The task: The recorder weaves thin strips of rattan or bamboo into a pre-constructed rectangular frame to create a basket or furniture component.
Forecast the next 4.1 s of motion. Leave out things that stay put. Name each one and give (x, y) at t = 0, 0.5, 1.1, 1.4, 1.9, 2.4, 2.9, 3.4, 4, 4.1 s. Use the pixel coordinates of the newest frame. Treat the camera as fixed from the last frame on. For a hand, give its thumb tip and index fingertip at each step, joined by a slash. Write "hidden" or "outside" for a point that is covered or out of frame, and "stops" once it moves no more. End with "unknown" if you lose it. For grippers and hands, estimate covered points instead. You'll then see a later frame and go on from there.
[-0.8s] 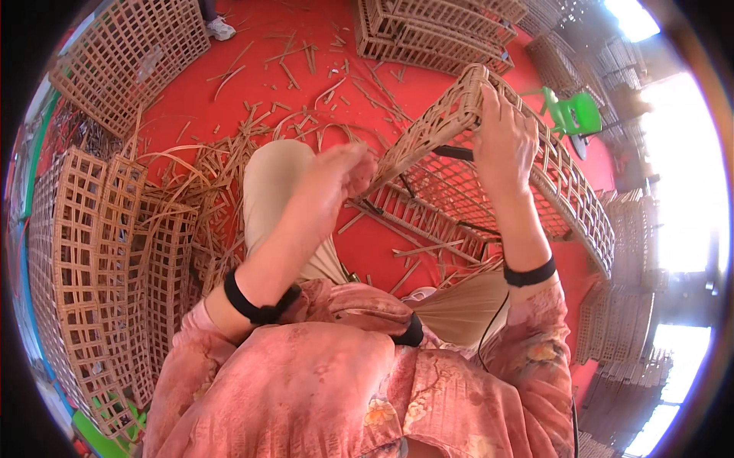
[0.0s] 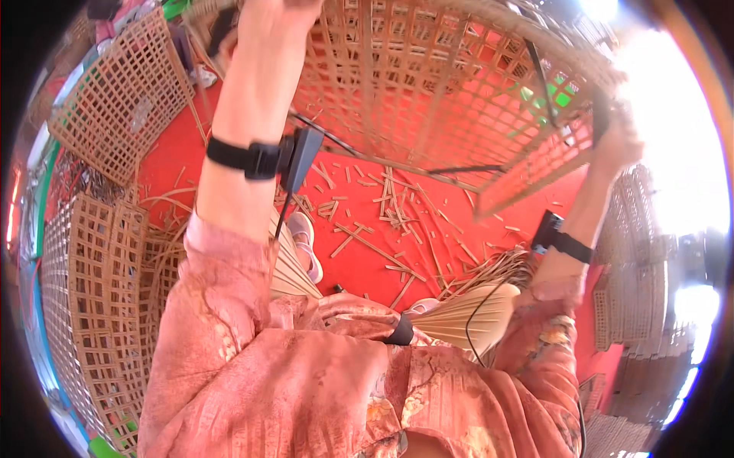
woven rattan basket frame: (430, 86) (379, 121) (434, 173) (424, 191) (408, 180) (414, 194) stops
bunch of thin rattan strips: hidden (518, 273) (518, 273) (518, 273) (529, 289) (549, 265) (549, 314) (557, 312) (535, 317) (541, 333)
left hand: outside (520, 225)/(513, 223) (491, 289)/(495, 279) (488, 308)/(489, 300) (485, 309)/(479, 303) (471, 335)/(461, 320) (527, 324)/(533, 316) (541, 329)/(531, 324) (507, 334)/(494, 333) (482, 350)/(472, 351)
right hand: (607, 110)/(617, 101) (548, 219)/(548, 210) (603, 268)/(575, 227) (595, 300)/(577, 255) (542, 308)/(558, 291) (576, 269)/(582, 253) (568, 319)/(572, 308) (549, 319)/(555, 309) (556, 313)/(565, 310) (588, 328)/(592, 323)

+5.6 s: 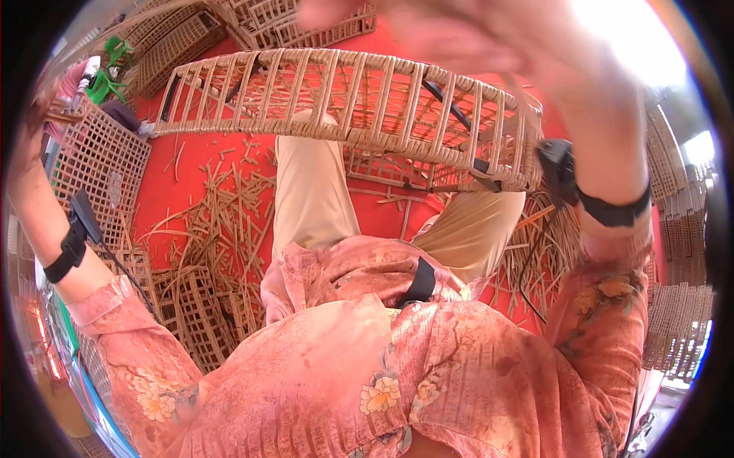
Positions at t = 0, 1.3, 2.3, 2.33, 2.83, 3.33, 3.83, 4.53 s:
bunch of thin rattan strips: hidden (510, 224) (513, 219) (512, 219) (524, 224) (526, 211) (533, 206) (532, 173)
right hand: outside/(347, 31) (530, 254)/(529, 242) (551, 240)/(538, 266) (551, 243)/(537, 267) (540, 245)/(534, 237) (533, 224)/(530, 217) (524, 218)/(526, 211) (535, 196)/(538, 201)

